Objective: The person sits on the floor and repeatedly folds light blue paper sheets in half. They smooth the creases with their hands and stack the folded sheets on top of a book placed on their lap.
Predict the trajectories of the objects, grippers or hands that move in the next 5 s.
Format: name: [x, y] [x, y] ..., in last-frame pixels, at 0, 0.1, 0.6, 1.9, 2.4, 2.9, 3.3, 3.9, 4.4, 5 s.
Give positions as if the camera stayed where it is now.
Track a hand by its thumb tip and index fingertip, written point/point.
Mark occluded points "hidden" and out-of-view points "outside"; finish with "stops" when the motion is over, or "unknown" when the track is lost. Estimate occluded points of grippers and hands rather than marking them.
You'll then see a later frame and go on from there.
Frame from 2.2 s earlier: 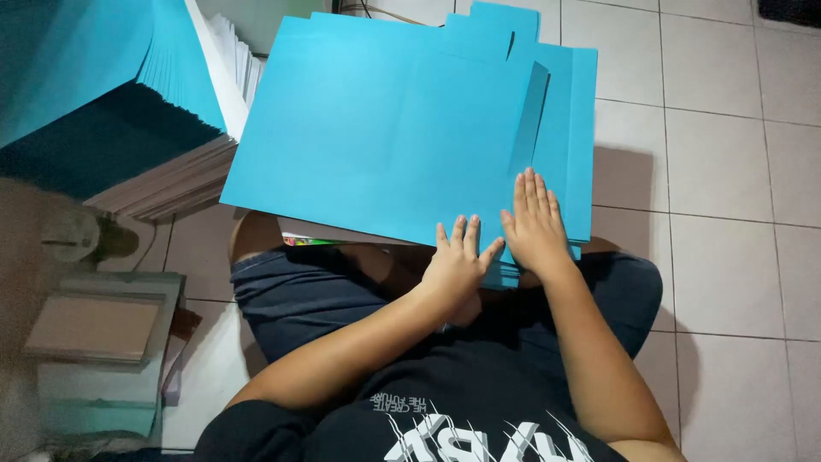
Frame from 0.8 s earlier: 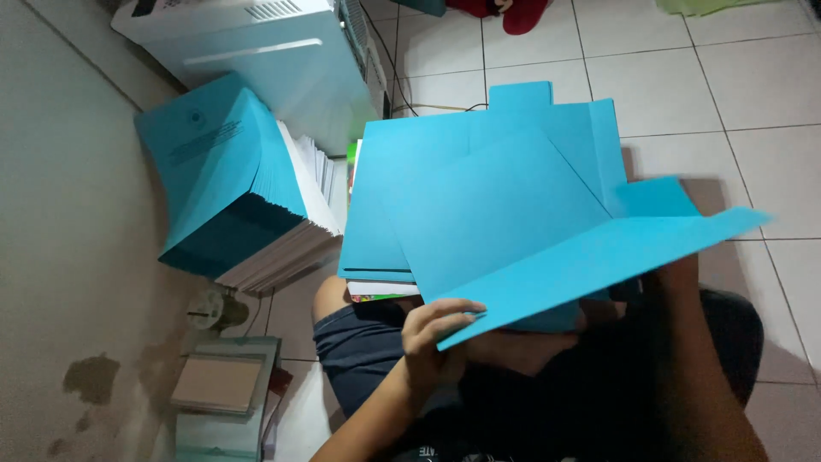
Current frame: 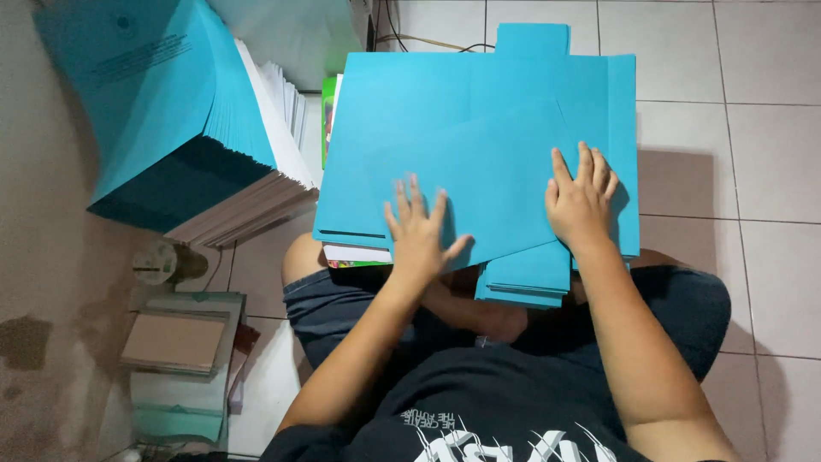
light blue paper folder: [472, 186] [472, 188] [466, 190] [476, 190] [481, 188] [482, 189] [494, 187] [477, 184] [397, 96] [112, 110]
left hand: [467, 237]/[444, 194] [499, 264]/[483, 217] [434, 181]/[407, 149] [434, 185]/[433, 154] [429, 194]/[412, 160] [463, 179]/[452, 143] [462, 162]/[450, 127] [422, 262]/[435, 233] [290, 260]/[312, 276] [81, 173]/[56, 162]
right hand: [553, 182]/[558, 154] [539, 189]/[544, 158] [504, 168]/[527, 132] [435, 180]/[435, 144] [538, 157]/[557, 126] [532, 161]/[558, 126] [479, 160]/[477, 126] [552, 185]/[566, 155] [441, 285]/[468, 212] [184, 154]/[167, 121]

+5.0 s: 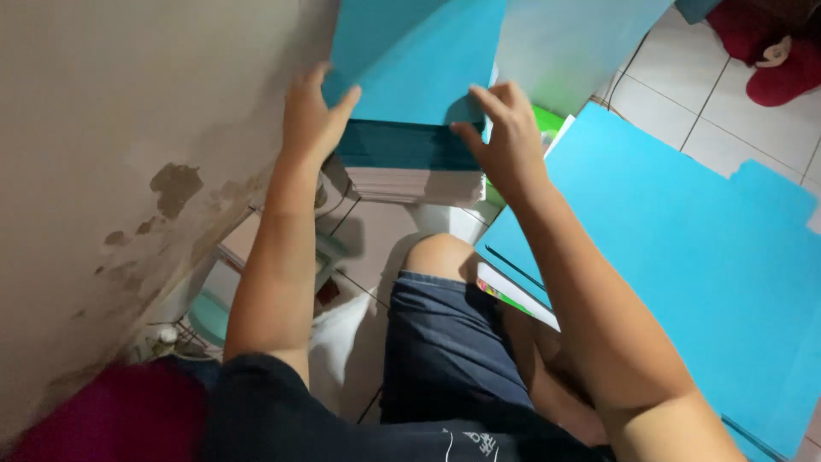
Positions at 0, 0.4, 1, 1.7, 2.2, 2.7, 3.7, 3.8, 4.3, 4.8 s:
light blue paper folder: [417, 51] [418, 57] [449, 58] stops
light blue paper folder: [667, 263] [667, 263] [667, 263] [674, 274] [678, 275] [680, 268] [665, 263] [664, 264] [670, 270] [679, 257]
left hand: [355, 88]/[332, 64] [364, 106]/[344, 86] [350, 132]/[318, 110] [621, 387]/[667, 342] [616, 389]/[666, 337] [621, 393]/[669, 342] [627, 349]/[670, 338] [627, 348]/[667, 337] [660, 372]/[665, 338] [653, 349]/[673, 343]
right hand: [456, 126]/[471, 91] [465, 112]/[478, 87] [487, 165]/[533, 109] [663, 427]/[697, 393] [700, 408]/[712, 394] [730, 405]/[733, 402] [679, 357]/[732, 349] [653, 342]/[697, 326] [674, 350]/[719, 332] [719, 405]/[742, 381]

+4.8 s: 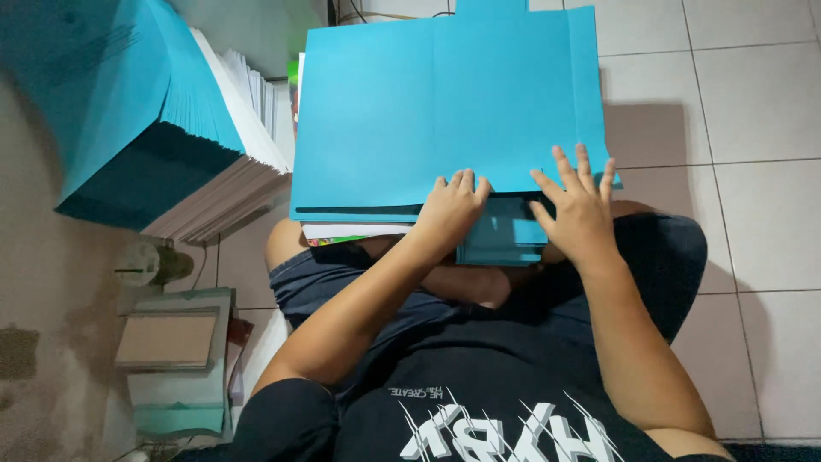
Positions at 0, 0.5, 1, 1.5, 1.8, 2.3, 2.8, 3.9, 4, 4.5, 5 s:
light blue paper folder: [449, 109] [420, 117] [403, 112] [401, 111] [401, 109] [400, 112] [469, 167] [443, 133] [437, 133] [446, 134] [438, 138]
left hand: [474, 196]/[480, 181] [457, 212]/[472, 179] [486, 217]/[518, 191] [492, 219]/[515, 195] [494, 218]/[513, 192] [496, 217]/[512, 188] [468, 276]/[483, 281] [439, 181]/[420, 144] [425, 152]/[402, 119] [416, 125]/[408, 90] [391, 153]/[351, 128]
right hand: [532, 205]/[533, 174] [568, 180]/[580, 152] [520, 187]/[523, 149] [516, 173]/[529, 135] [518, 92]/[532, 60] [516, 117]/[528, 83] [619, 164]/[614, 143] [470, 175]/[466, 140] [451, 193]/[445, 153] [414, 117]/[415, 86] [501, 116]/[520, 82]

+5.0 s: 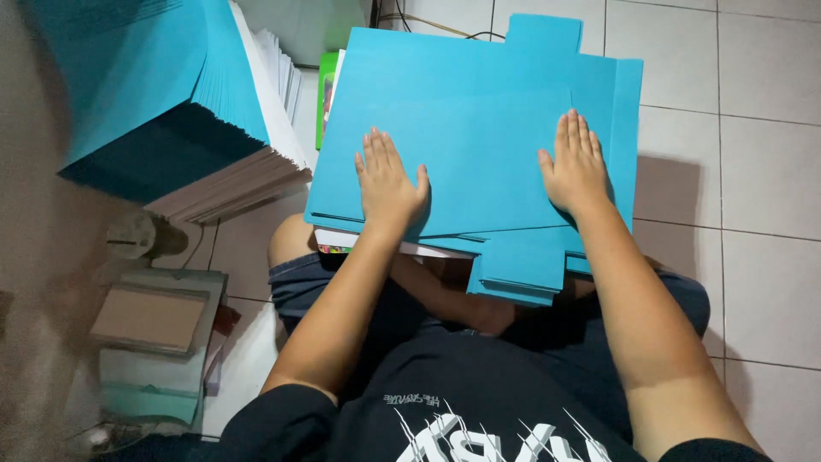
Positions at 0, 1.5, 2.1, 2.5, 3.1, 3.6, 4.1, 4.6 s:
light blue paper folder: [475, 164] [480, 148] [473, 186] [476, 193] [489, 199] [418, 150] outside outside
left hand: [422, 170]/[385, 137] [425, 177]/[403, 138] [413, 244]/[420, 200] [413, 238]/[411, 201] [429, 246]/[414, 204] [372, 230]/[369, 212] [127, 176]/[78, 143] [85, 152]/[47, 139]
right hand: [540, 152]/[563, 121] [543, 159]/[567, 129] [611, 227]/[607, 209] [616, 230]/[600, 214] [598, 203]/[595, 189] [544, 248]/[553, 202] [366, 163]/[362, 120] [165, 74]/[170, 58]

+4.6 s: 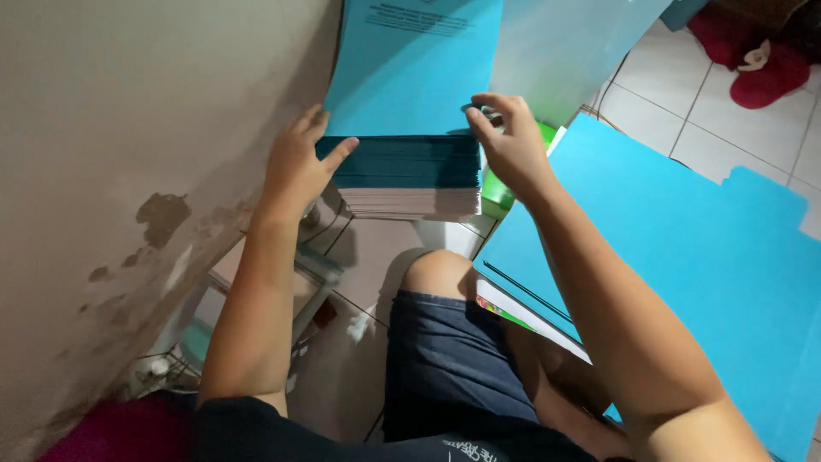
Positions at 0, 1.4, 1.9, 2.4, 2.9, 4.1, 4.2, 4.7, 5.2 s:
light blue paper folder: [413, 58] [774, 281] stops
light blue paper folder: [686, 276] [686, 276] [695, 287] [694, 281] [707, 289] [690, 287] [691, 287] [690, 286] [681, 278]
left hand: [357, 141]/[327, 114] [647, 341]/[676, 335] [635, 401]/[674, 336] [630, 396]/[670, 335] [663, 391]/[672, 341] [646, 401]/[662, 350] [646, 399]/[662, 349] [649, 394]/[661, 348] [653, 381]/[684, 342]
right hand: [467, 110]/[471, 97] [705, 382]/[703, 367] [665, 439]/[692, 390] [665, 431]/[687, 391] [731, 418]/[715, 400] [696, 436]/[694, 422] [691, 436]/[691, 422] [676, 428]/[685, 409] [686, 385]/[729, 363]

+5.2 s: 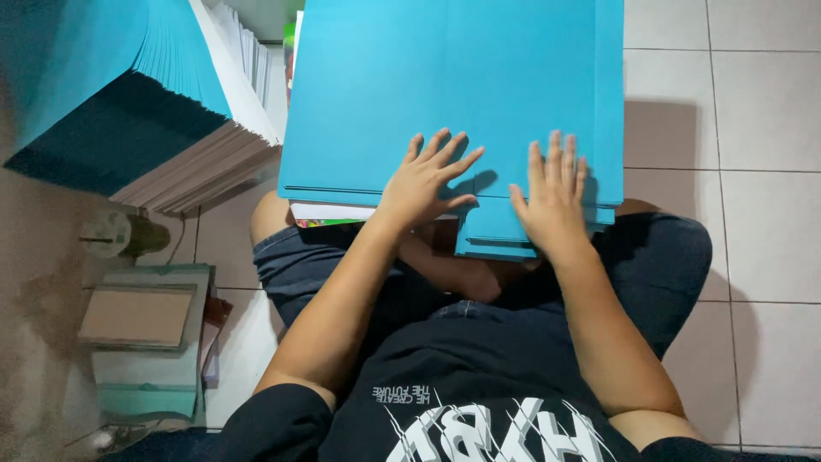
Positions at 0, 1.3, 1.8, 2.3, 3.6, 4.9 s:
light blue paper folder: [452, 92] [448, 71] [374, 91] [365, 87] [366, 90] [455, 124]
left hand: [479, 200]/[482, 151] [487, 167]/[508, 151] [475, 199]/[501, 171] [476, 205]/[503, 177] [470, 208]/[501, 178] [477, 184]/[465, 145]
right hand: [511, 187]/[533, 146] [616, 213]/[597, 164] [537, 190]/[563, 132] [503, 173]/[502, 133] [505, 101]/[511, 65] [524, 116]/[527, 89]

